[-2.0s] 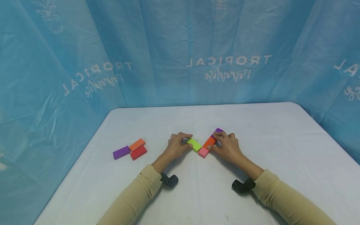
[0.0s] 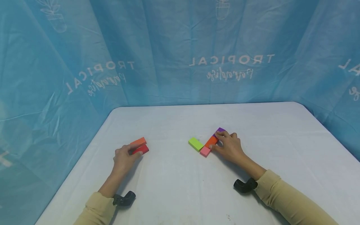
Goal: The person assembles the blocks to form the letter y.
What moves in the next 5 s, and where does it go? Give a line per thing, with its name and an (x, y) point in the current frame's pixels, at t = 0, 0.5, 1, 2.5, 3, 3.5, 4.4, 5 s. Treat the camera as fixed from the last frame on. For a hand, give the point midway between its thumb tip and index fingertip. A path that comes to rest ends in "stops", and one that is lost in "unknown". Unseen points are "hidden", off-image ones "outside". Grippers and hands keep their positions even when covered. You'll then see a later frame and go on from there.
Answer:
red block: (141, 151) (141, 151) (141, 151) (171, 137) (178, 136) stops
left hand: (136, 149) (136, 151) (136, 152) (166, 136) (173, 135) stops

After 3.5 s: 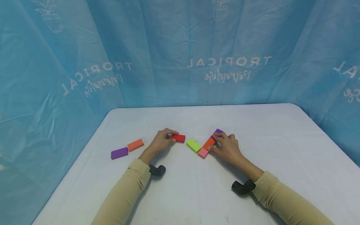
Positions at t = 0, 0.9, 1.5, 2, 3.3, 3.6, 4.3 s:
left hand: (172, 137) (171, 135) (173, 136) (175, 135) (179, 134) stops

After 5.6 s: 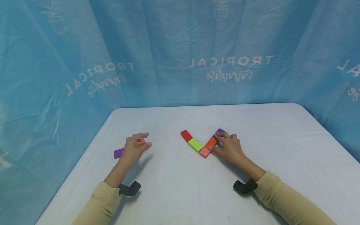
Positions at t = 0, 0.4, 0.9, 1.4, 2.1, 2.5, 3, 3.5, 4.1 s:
purple block: (120, 153) (120, 153) (120, 153) (123, 152) (122, 150) (129, 152) (146, 156) (168, 159) (184, 159)
left hand: (146, 139) (130, 143) (122, 148) (121, 151) (120, 149) (128, 151) (145, 155) (166, 158) (183, 158)

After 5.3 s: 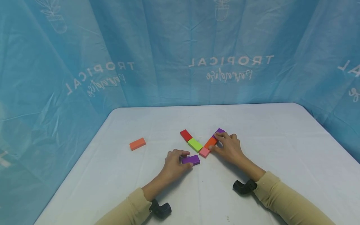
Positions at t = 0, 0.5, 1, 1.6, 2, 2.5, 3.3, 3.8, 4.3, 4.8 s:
left hand: (187, 158) (181, 158) (183, 160) (185, 163) (188, 164) (190, 164) (191, 163) (190, 162) (178, 154) (158, 143)

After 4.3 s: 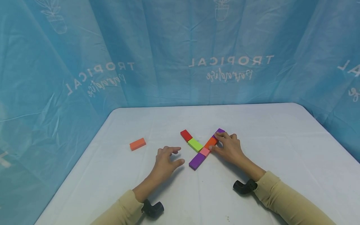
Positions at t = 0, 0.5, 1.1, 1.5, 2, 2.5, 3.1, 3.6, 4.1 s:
light orange block: (138, 144) (138, 144) (138, 144) (139, 143) (139, 143) (141, 142) (157, 150) (167, 162) (175, 169)
left hand: (179, 154) (158, 143) (140, 138) (138, 140) (138, 141) (141, 141) (155, 148) (166, 160) (174, 167)

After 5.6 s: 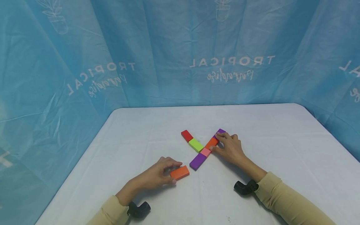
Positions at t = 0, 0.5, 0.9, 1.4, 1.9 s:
left hand: (175, 173) (175, 174) (178, 175) (182, 176) (183, 175)

